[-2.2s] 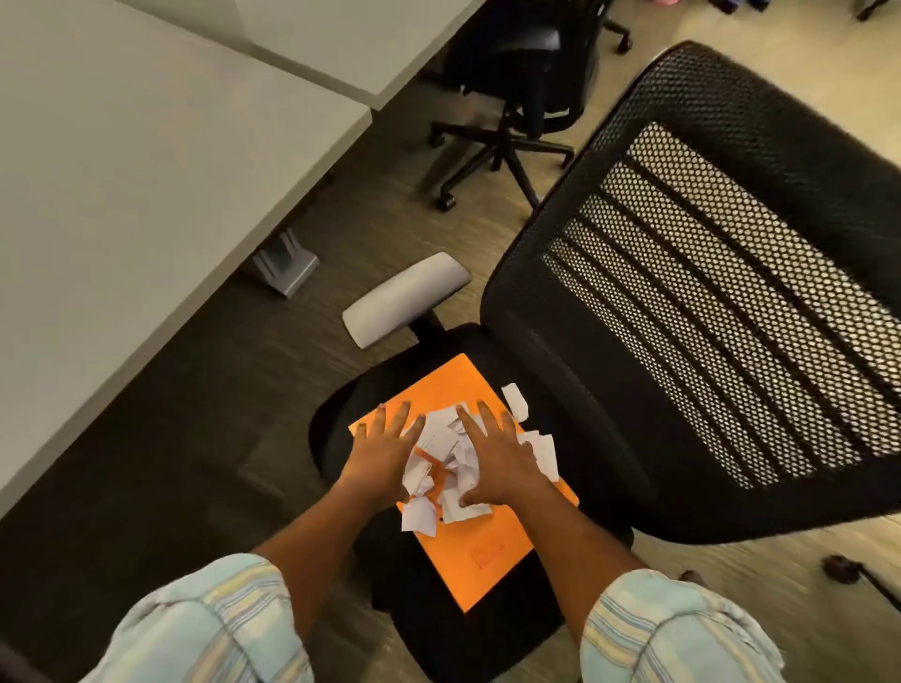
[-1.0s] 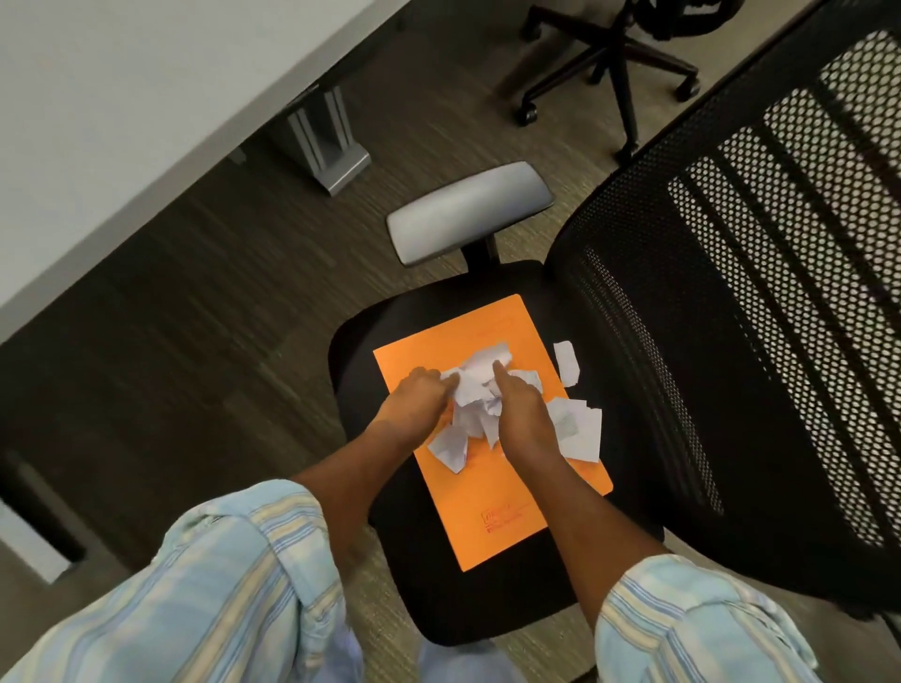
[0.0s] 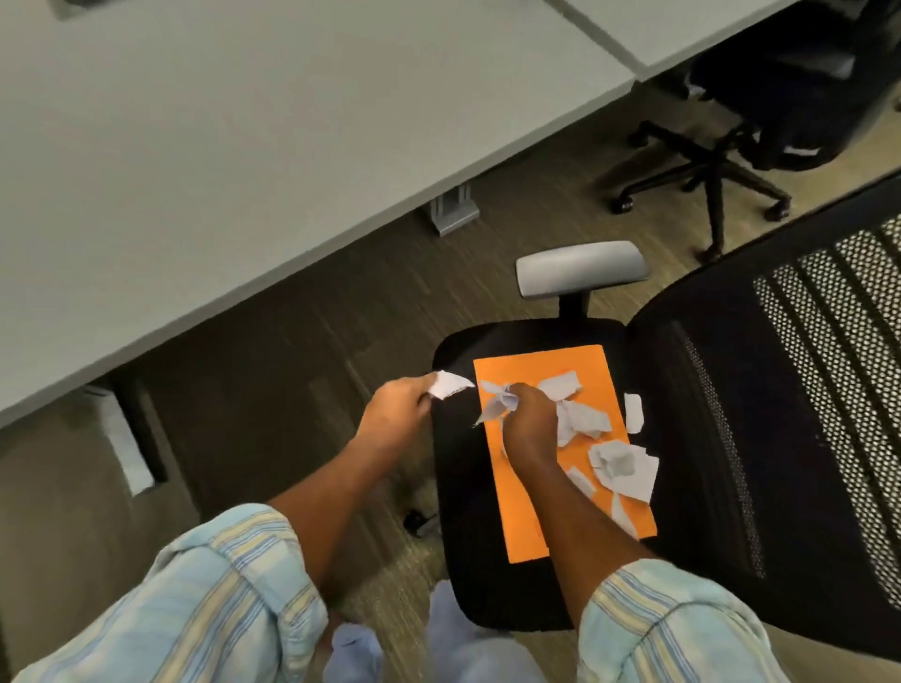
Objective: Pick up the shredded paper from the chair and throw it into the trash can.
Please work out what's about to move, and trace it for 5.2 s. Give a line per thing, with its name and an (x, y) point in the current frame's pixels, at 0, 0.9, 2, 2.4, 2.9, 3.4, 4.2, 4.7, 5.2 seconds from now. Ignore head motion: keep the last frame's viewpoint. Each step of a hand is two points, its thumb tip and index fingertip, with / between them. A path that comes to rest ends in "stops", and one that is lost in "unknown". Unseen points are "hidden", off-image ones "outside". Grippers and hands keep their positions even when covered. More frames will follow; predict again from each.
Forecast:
bunch of white paper scraps: (449, 384) (196, 542) (205, 648) (207, 625) stops
bunch of white paper scraps: (497, 403) (235, 513) (184, 627) (203, 617) stops
left hand: (426, 396)/(437, 374) (112, 603)/(114, 575) (126, 680)/(121, 680) outside (102, 674)/(116, 677) (120, 616)/(110, 653) (336, 493)/(324, 513) (472, 475)/(507, 420) (519, 465)/(591, 402)
right hand: (512, 407)/(503, 392) (203, 527)/(192, 512) (122, 651)/(125, 643) (139, 673)/(140, 649) (113, 641)/(131, 632) (130, 591)/(154, 591) (379, 461)/(397, 457) (562, 456)/(593, 430) (585, 477)/(640, 418)

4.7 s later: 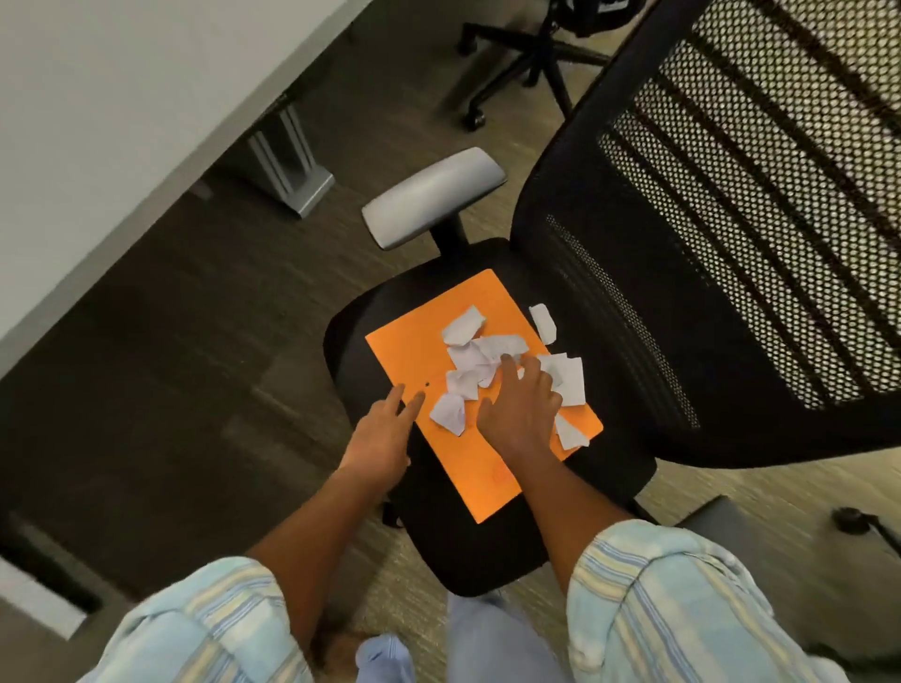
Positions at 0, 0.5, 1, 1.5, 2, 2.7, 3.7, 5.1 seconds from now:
bunch of white paper scraps: (470, 359) (470, 359) (474, 358) (478, 375) (473, 358) (379, 411) outside outside
bunch of white paper scraps: (565, 377) (565, 377) (524, 375) (512, 374) (512, 354) (398, 389) outside outside
left hand: (402, 459)/(416, 387) (449, 425)/(495, 332) (458, 412)/(497, 354) (474, 373)/(476, 367) (455, 366)/(466, 362) (355, 445)/(357, 436) outside outside
right hand: (485, 399)/(506, 360) (519, 407)/(549, 327) (518, 407)/(519, 332) (529, 384)/(518, 364) (530, 356)/(519, 341) (414, 404)/(400, 398) outside outside

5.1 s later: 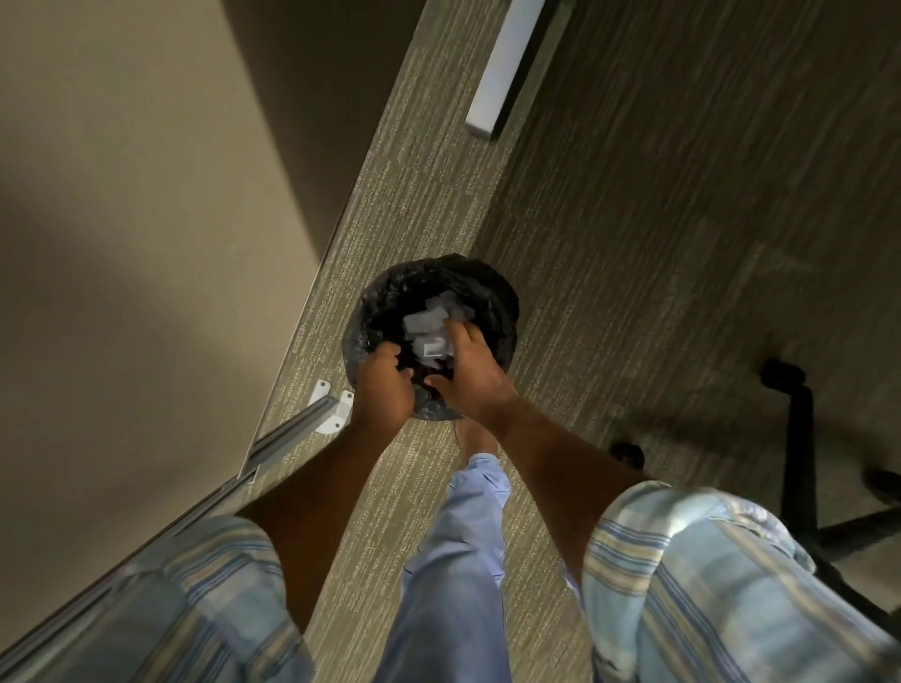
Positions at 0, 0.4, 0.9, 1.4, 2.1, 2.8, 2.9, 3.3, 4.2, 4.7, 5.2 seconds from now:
small bunch of white paper scraps: outside outside outside outside outside outside outside outside outside (650, 425) (457, 375)
small bunch of white paper scraps: outside outside outside outside outside outside outside outside outside (764, 478) (563, 389)
left hand: (402, 370)/(400, 351) (448, 369)/(443, 390) (590, 400)/(568, 423) (807, 522)/(796, 529) outside outside outside outside outside (725, 495)/(724, 489) (480, 405)/(472, 403)
right hand: (430, 378)/(445, 322) (505, 366)/(510, 356) (679, 416)/(687, 404) outside outside outside outside outside outside (846, 531)/(830, 512) (584, 422)/(586, 408)

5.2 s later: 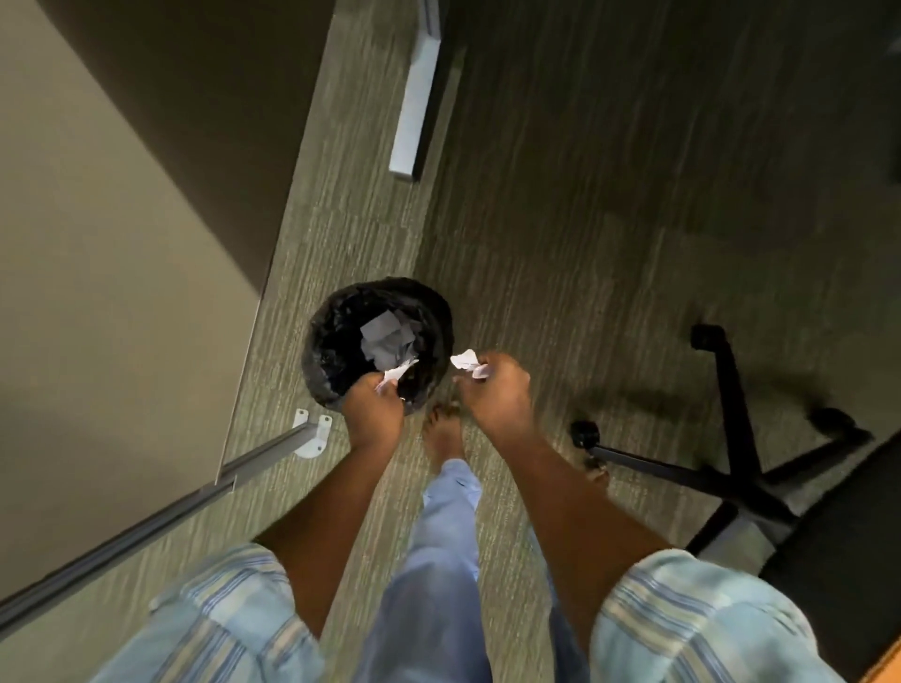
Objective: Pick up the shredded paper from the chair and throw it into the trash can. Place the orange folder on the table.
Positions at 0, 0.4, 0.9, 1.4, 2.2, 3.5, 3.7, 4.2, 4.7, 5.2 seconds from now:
small bunch of white paper scraps: (396, 373) (369, 364) (386, 337) (386, 337) (386, 337) hidden hidden hidden hidden hidden
small bunch of white paper scraps: (469, 363) (421, 357) (384, 364) (401, 348) (401, 348) hidden hidden hidden hidden hidden
orange folder: (888, 667) (888, 667) (888, 667) (888, 667) (888, 667) (888, 667) (888, 667) outside outside outside
left hand: (390, 381)/(387, 383) (359, 367)/(361, 371) (346, 372)/(325, 347) (350, 363)/(353, 370) (457, 386)/(459, 394) (898, 596)/(884, 594) outside outside outside outside
right hand: (467, 378)/(470, 368) (425, 361)/(422, 362) (368, 371)/(384, 344) (429, 360)/(425, 367) (574, 389)/(569, 401) outside outside outside outside outside

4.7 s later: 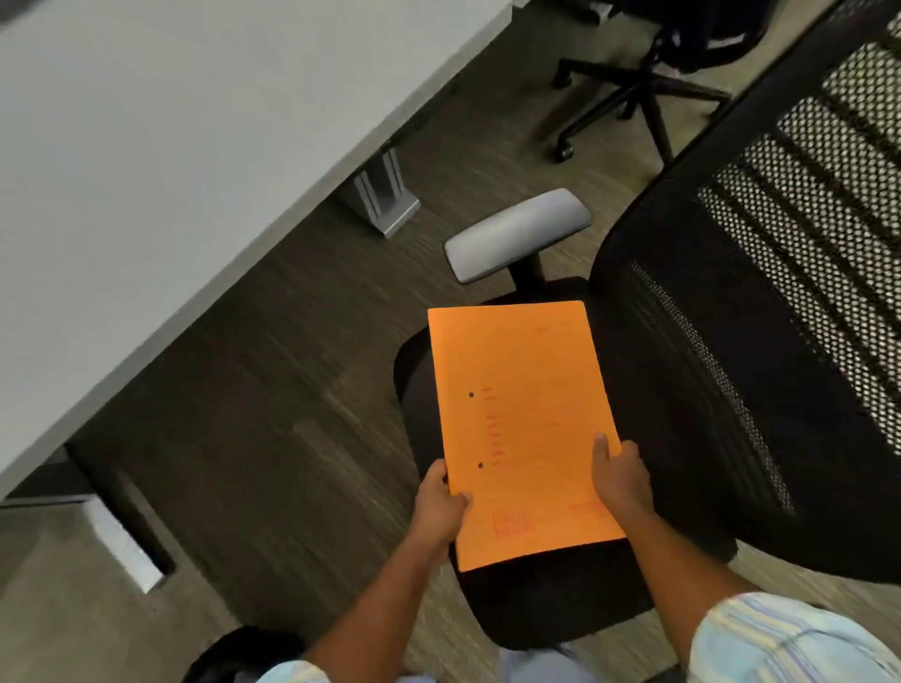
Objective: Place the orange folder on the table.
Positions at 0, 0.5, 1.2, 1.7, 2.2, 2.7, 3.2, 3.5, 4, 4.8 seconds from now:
orange folder: (525, 430) (465, 331) outside outside outside outside outside outside outside outside
left hand: (466, 492)/(470, 469) (359, 432)/(363, 401) outside outside unknown
right hand: (601, 436)/(619, 451) (529, 385)/(538, 380) (211, 271)/(206, 215) outside outside outside outside outside outside outside

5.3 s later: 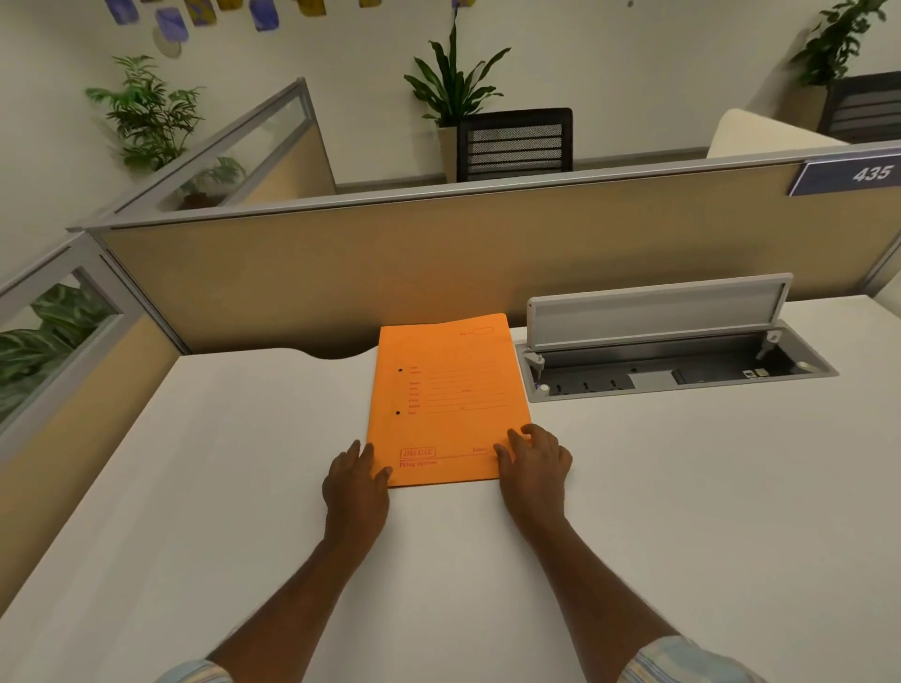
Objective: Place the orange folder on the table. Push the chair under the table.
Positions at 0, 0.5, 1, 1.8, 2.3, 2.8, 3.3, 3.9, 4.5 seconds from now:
left hand: (383, 471)/(365, 450) (352, 548)/(343, 516) outside unknown
right hand: (502, 445)/(512, 439) (478, 518)/(485, 493) outside outside unknown

